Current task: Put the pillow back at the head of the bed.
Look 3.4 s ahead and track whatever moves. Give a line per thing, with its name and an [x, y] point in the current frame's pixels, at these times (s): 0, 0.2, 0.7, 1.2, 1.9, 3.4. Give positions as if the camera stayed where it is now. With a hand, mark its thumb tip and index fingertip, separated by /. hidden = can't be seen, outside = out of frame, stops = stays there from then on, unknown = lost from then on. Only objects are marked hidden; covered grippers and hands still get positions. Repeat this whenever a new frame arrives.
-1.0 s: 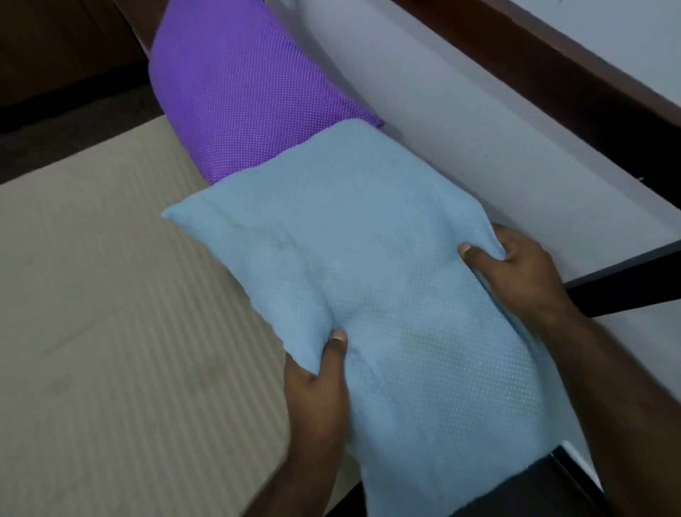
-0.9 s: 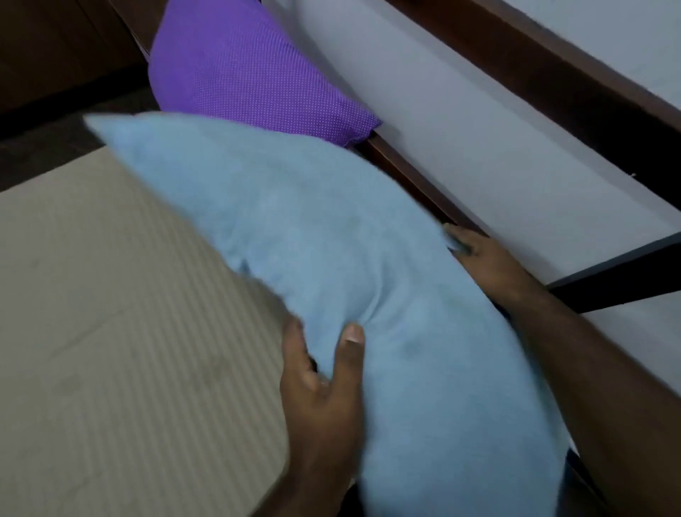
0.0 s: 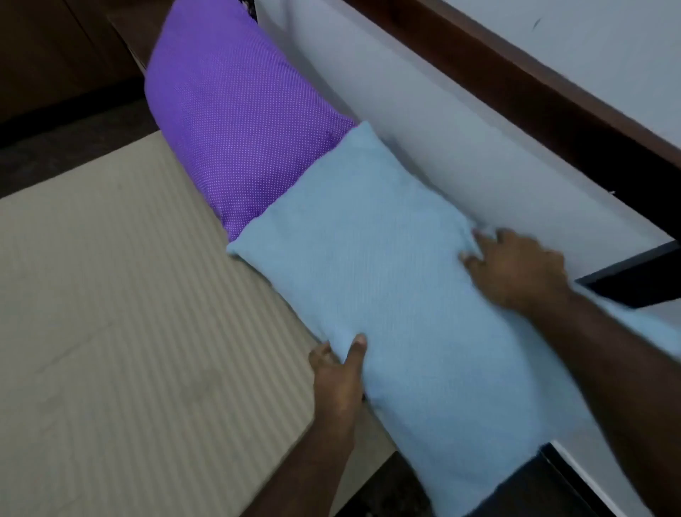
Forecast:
light blue pillow: [431, 314] [420, 319] [396, 313] stops
purple polka-dot pillow: [236, 110] [236, 110] [236, 110] [234, 91] [85, 110] [236, 89]
left hand: [362, 333]/[339, 338] [358, 337]/[317, 313] [247, 264]/[245, 261] [257, 186]/[227, 185] [176, 212]/[192, 204] [249, 196]/[250, 197]
right hand: [462, 253]/[471, 233] [414, 281]/[430, 247] [344, 207]/[358, 183] [300, 123]/[327, 113] [190, 155]/[228, 162] [320, 120]/[327, 99]

